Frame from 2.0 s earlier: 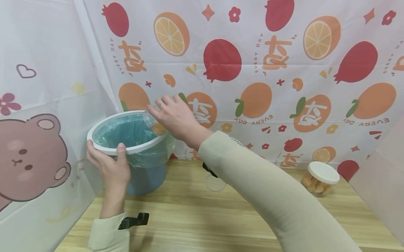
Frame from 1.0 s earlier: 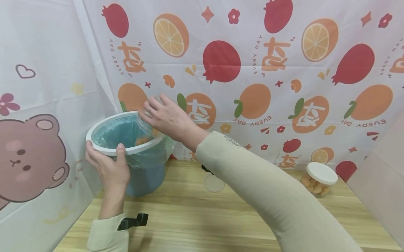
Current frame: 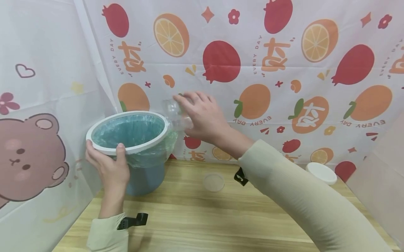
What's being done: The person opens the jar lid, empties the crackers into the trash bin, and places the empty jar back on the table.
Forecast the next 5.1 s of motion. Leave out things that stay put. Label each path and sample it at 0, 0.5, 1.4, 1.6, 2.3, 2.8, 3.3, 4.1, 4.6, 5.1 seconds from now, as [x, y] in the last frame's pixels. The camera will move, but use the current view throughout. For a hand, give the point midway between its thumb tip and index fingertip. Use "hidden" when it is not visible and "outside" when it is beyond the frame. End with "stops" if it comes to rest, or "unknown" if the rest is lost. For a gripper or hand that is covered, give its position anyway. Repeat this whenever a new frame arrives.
clear plastic jar: [177, 115] [212, 136] [241, 164] [241, 166] [242, 174] [246, 178] stops
right hand: [167, 113] [202, 135] [229, 163] [232, 165] [232, 172] [237, 174] [237, 176] [254, 173] [282, 177] [319, 180]

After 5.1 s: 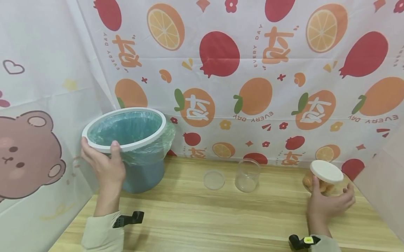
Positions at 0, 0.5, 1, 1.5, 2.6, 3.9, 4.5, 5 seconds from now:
cracker jar with white lid: [323, 177] [323, 177] [324, 178] [322, 179] [312, 182] [294, 184] stops
right hand: [324, 179] [317, 177] [318, 176] [318, 177] [308, 181] [288, 183] [286, 184] [285, 184]

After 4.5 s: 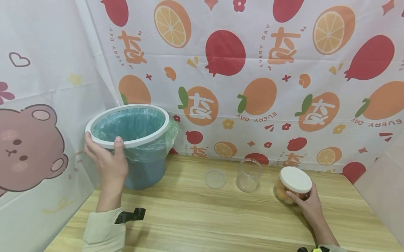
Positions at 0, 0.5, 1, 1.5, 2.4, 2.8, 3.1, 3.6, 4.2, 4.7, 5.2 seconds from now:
cracker jar with white lid: [293, 185] [292, 185] [288, 187] [282, 188] [272, 191] [273, 191] [269, 191] [267, 191] [260, 192] [246, 191] [242, 188]
right hand: [287, 185] [287, 185] [282, 187] [277, 188] [267, 190] [267, 190] [263, 190] [260, 191] [253, 191] [239, 190] [234, 186]

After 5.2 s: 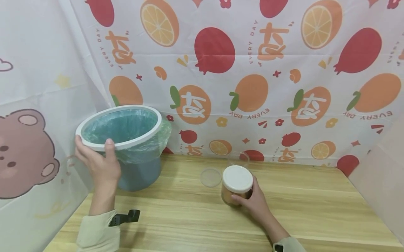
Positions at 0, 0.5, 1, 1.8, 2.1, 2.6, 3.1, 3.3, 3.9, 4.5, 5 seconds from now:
left hand: [79, 138] [78, 137] [84, 132] [131, 132] [160, 131] [210, 154] [226, 172] [228, 174] stops

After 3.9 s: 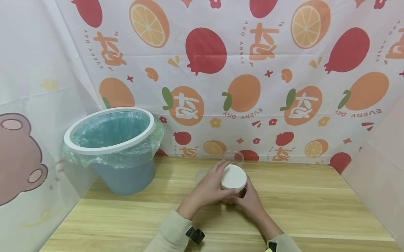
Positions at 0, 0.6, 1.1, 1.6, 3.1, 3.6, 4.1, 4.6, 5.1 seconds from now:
left hand: [224, 177] [222, 176] [223, 177] [222, 177] [223, 175] [222, 174] [220, 173] [216, 180] [213, 181]

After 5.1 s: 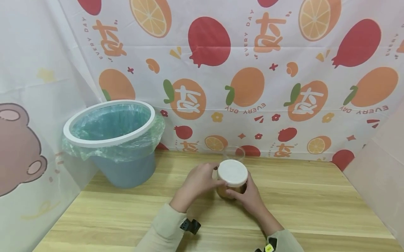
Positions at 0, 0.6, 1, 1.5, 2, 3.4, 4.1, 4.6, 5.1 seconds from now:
left hand: [214, 177] [222, 171] [222, 170] [216, 176] [213, 179] [222, 170] [215, 176] [216, 174] [221, 170]

